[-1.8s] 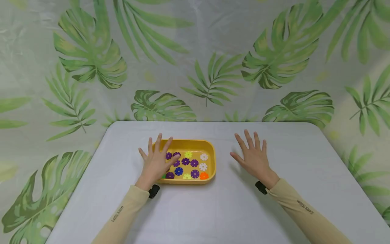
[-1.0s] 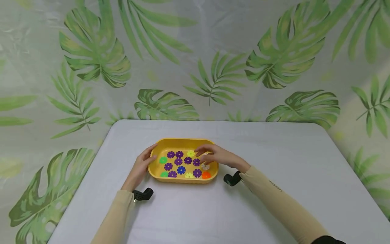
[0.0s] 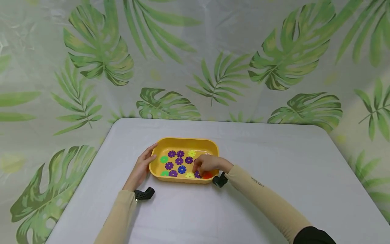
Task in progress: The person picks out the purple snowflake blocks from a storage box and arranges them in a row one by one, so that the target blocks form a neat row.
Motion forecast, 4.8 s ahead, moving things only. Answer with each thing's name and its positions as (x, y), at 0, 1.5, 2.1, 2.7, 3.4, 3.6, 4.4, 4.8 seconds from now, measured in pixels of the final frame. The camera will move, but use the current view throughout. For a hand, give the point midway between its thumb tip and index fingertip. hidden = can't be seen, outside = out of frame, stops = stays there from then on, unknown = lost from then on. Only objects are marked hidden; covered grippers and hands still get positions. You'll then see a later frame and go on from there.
purple snowflake block: (198, 174) (218, 154) (229, 161) stops
purple snowflake block: (198, 162) (198, 162) (198, 162) (198, 162) (197, 162) (198, 163) (230, 154) (239, 163)
right hand: (199, 172) (219, 150) (232, 157) (204, 148) (198, 159) (198, 159) (232, 150) (242, 158)

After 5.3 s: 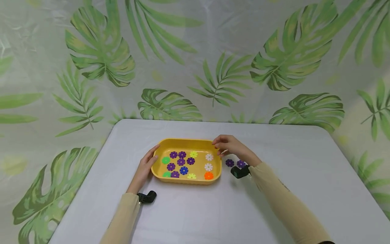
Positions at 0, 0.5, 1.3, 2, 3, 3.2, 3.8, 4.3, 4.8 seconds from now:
purple snowflake block: (191, 161) (191, 161) (189, 159) (237, 152) (252, 165) stops
right hand: (216, 145) (190, 154) (191, 157) (237, 148) (222, 148) (200, 152) (176, 168) (177, 172) (179, 166)

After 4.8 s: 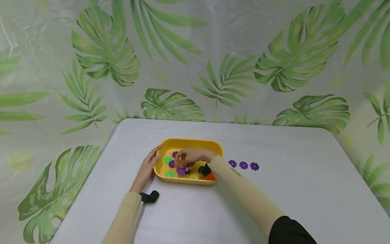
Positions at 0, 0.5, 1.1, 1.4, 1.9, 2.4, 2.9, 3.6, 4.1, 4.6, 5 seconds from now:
purple snowflake block: (181, 171) (224, 153) (266, 166) stops
purple snowflake block: (172, 164) (172, 164) (172, 164) (172, 164) (172, 164) (172, 164) (172, 164) (182, 156) (221, 147) (273, 162) (277, 169)
right hand: (182, 166) (225, 149) (268, 161) (268, 161) (233, 146) (186, 152) (173, 161) (184, 154) (222, 144) (273, 158) (277, 164)

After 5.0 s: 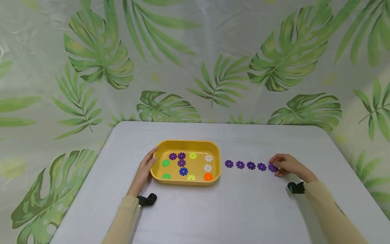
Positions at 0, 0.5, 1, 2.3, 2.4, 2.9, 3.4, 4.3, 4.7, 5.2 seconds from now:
purple snowflake block: (182, 163) (182, 163) (182, 163) (181, 163) (181, 163) (182, 163) (184, 160) (256, 152) (282, 165) (284, 169)
right hand: (273, 163) (245, 148) (195, 147) (184, 162) (184, 162) (184, 164) (185, 160) (255, 149) (281, 161) (275, 156)

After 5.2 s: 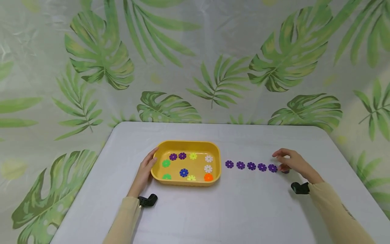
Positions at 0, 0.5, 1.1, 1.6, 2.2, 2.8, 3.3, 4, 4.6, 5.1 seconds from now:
purple snowflake block: (182, 156) (182, 156) (182, 156) (184, 159) (186, 157) (229, 147) (284, 164) (296, 170) stops
right hand: (275, 156) (217, 143) (184, 152) (185, 160) (188, 154) (229, 144) (284, 159) (286, 156) (215, 145) (178, 152)

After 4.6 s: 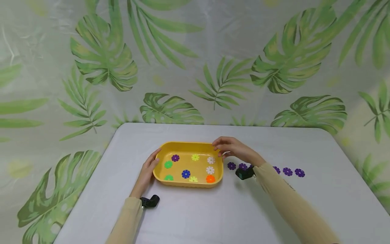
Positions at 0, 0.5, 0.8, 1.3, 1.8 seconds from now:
purple snowflake block: (175, 158) (175, 158) (175, 158) (178, 156) (213, 148)
right hand: (217, 146) (180, 153) (176, 156) (178, 160) (212, 145)

